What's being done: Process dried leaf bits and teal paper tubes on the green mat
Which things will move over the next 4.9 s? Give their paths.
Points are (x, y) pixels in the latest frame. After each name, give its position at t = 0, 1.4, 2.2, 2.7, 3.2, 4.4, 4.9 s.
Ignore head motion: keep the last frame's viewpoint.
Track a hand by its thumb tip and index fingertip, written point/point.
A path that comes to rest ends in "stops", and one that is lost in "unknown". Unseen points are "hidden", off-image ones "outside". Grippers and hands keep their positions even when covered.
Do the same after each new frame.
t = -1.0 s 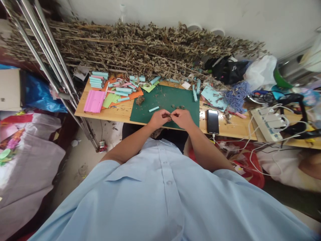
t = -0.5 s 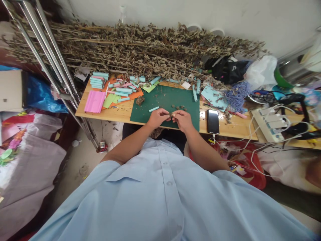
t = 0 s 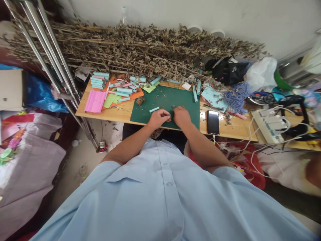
small wad of dried leaves: (169, 116) (169, 114) (171, 118) (175, 116) (177, 116) (172, 116) (170, 114)
right hand: (175, 113)/(173, 113) (172, 116)/(169, 115) (172, 116)/(171, 116) (176, 115)/(177, 113) (178, 113)/(179, 113) (169, 119)/(169, 112) (172, 115)/(170, 114)

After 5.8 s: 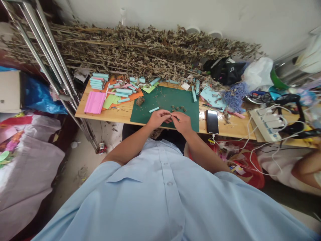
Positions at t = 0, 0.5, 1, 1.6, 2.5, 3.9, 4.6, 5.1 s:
small wad of dried leaves: (171, 115) (169, 115) (169, 115) (168, 116) (167, 114) (169, 116) (176, 117) (179, 117)
left hand: (172, 115)/(171, 114) (171, 114)/(170, 114) (171, 114)/(169, 115) (171, 116)/(169, 116) (171, 113)/(167, 112) (170, 114)/(169, 112) (170, 116)/(171, 112) (154, 111)/(154, 109)
right hand: (172, 116)/(169, 116) (171, 116)/(168, 116) (171, 116)/(170, 115) (170, 106)/(168, 107) (172, 112)/(170, 109) (170, 117)/(167, 115) (175, 117)/(173, 116) (178, 118)/(177, 118)

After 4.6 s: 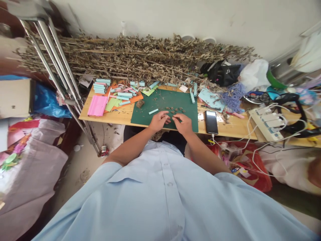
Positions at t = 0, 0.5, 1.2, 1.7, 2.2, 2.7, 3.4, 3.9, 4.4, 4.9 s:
teal paper tube: (153, 111) (153, 112) (160, 111) (161, 115) (157, 113) (164, 124) (165, 118) (155, 117) (162, 115) (164, 117)
left hand: (169, 117)/(169, 113) (154, 113)/(153, 111) (160, 112)/(161, 108) (164, 115)/(165, 114) (160, 114)/(159, 114) (169, 124)/(166, 125) (170, 114)/(165, 117) (160, 114)/(156, 116) (165, 117)/(164, 118) (166, 120)/(165, 119)

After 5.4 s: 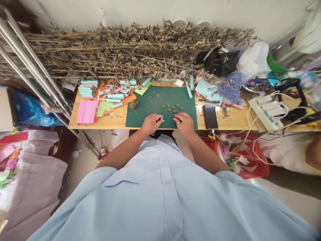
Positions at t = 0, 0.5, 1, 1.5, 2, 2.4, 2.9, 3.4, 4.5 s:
small wad of dried leaves: (176, 118) (176, 118) (176, 116) (177, 117) (169, 116) (165, 118) stops
right hand: (175, 118)/(174, 116) (175, 117)/(174, 118) (175, 117)/(175, 114) (176, 117)/(173, 117) (169, 116)/(167, 116) (167, 118)/(165, 120) stops

